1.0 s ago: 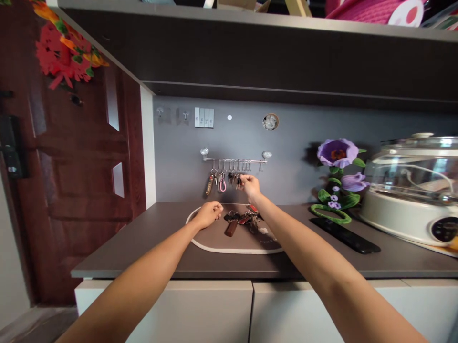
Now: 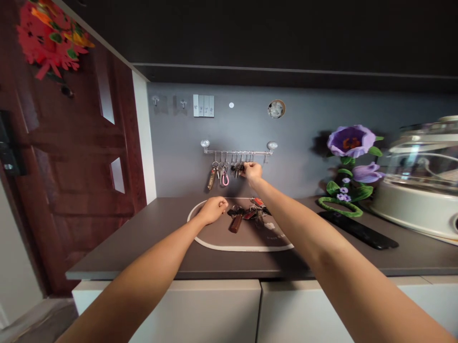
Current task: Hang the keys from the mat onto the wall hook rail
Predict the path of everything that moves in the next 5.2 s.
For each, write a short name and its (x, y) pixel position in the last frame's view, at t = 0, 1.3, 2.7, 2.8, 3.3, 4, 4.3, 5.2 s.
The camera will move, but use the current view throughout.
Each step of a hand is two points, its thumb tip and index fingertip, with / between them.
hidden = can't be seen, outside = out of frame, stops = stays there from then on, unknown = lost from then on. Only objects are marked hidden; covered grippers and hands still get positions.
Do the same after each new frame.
keys with brown leather fob: (236, 220) (236, 220) (236, 220) (236, 220) (235, 218) (235, 216) (238, 214) (252, 198)
left hand: (226, 205)/(227, 210) (226, 208)/(228, 208) (233, 204)/(233, 207) (233, 202)/(233, 205) (230, 193)/(230, 194) (228, 190)/(229, 190) (230, 191)/(230, 191) (240, 197)/(239, 197)
right hand: (243, 161)/(243, 165) (246, 175)/(243, 170) (245, 201)/(240, 200) (244, 201)/(239, 199) (241, 200)/(237, 198) (238, 199)/(236, 198) (241, 192)/(239, 193) (254, 180)/(253, 181)

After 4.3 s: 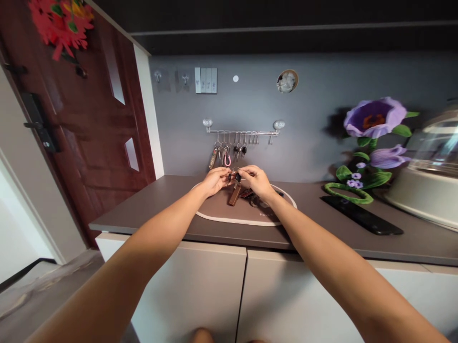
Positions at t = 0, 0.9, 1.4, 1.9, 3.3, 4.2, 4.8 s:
keys with brown leather fob: (235, 191) (248, 173) (251, 157) (252, 153) (253, 158) (257, 155) (257, 155)
left hand: (230, 170)/(230, 170) (239, 176)/(239, 176) (238, 176)/(237, 179) (237, 177)/(236, 180) (239, 187)/(238, 184) (243, 186)/(241, 183) (242, 181)/(244, 182)
right hand: (240, 171)/(239, 172) (253, 159)/(253, 161) (254, 144)/(256, 147) (255, 140)/(256, 142) (253, 156)/(252, 151) (261, 173)/(260, 171) (263, 195)/(260, 192)

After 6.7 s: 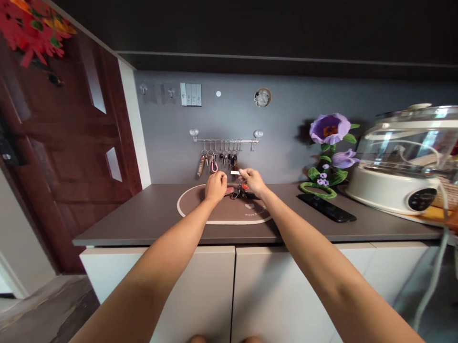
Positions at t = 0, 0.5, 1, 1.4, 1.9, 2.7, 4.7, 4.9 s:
key bunch with white tag: (237, 180) (235, 176) (234, 175) (234, 173) (227, 179) (226, 182) (240, 163) (240, 163)
left hand: (224, 176)/(227, 178) (235, 179)/(235, 181) (235, 181)/(234, 182) (229, 176)/(231, 179) (221, 171)/(224, 172) (226, 170)/(227, 172) (225, 175)/(226, 181) (224, 175)/(226, 181)
right hand: (239, 168)/(241, 176) (240, 161)/(239, 168) (239, 161)/(239, 168) (242, 161)/(240, 168) (235, 172)/(235, 175) (228, 175)/(227, 175) (241, 152)/(241, 156) (240, 154)/(241, 156)

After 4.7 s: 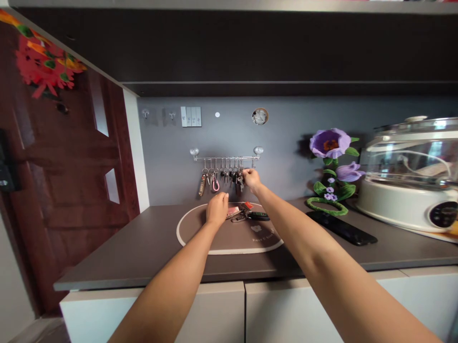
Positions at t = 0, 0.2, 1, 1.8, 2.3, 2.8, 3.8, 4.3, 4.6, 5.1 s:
key bunch with pink tag and black fob: (245, 214) (245, 214) (245, 214) (242, 218) (241, 216) (237, 214) (242, 205) (245, 195) (248, 183) (245, 177)
left hand: (227, 195)/(228, 201) (226, 194)/(228, 201) (238, 209)/(236, 210) (231, 206)/(231, 209) (230, 197)/(231, 203) (224, 190)/(227, 193) (227, 192)/(229, 194) (236, 201)/(236, 198) (232, 199)/(232, 197) (229, 198)/(230, 198)
right hand: (242, 169)/(242, 173) (241, 171)/(242, 173) (248, 195)/(245, 195) (247, 205)/(244, 206) (246, 203)/(243, 203) (243, 200)/(240, 201) (247, 188)/(246, 192) (250, 178)/(248, 182) (252, 168)/(252, 171) (249, 163)/(246, 166)

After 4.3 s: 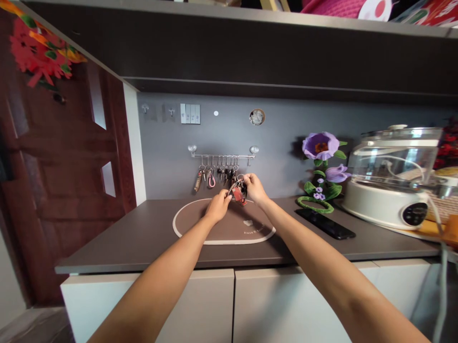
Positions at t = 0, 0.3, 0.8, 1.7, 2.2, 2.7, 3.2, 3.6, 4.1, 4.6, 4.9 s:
key bunch with pink tag and black fob: (239, 191) (243, 180) (240, 175) (237, 177) stops
small key with red fob: (243, 203) (243, 203) (243, 203) (243, 203) (243, 203) (243, 203) (236, 200) (235, 202) (238, 202) (238, 195) (243, 186)
left hand: (230, 197)/(231, 194) (226, 195)/(227, 193) (224, 194)/(225, 194) (224, 195)/(225, 195) (224, 198)/(226, 196) (225, 202)/(227, 200) stops
right hand: (245, 176)/(243, 179) (247, 166)/(247, 169) (244, 161)/(242, 165) (243, 167)/(240, 169) (244, 183)/(242, 182) (239, 198)/(239, 198) (237, 200)/(235, 200) (233, 202)/(234, 203) (236, 199)/(235, 201) (239, 189)/(239, 192) (244, 181)/(244, 184)

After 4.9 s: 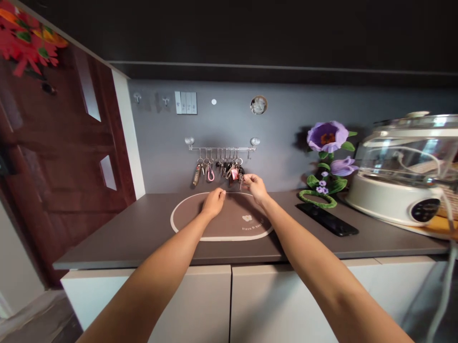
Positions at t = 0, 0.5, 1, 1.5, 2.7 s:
small key with red fob: (242, 181) (252, 163) (251, 164) (248, 167) (248, 167)
left hand: (224, 192)/(226, 197) (225, 192)/(226, 199) (225, 193)/(226, 198) (227, 196)/(217, 180) (209, 196)/(194, 175)
right hand: (244, 175)/(244, 178) (255, 156)/(254, 159) (252, 157)/(252, 160) (249, 172)/(253, 164) (246, 190)/(249, 180)

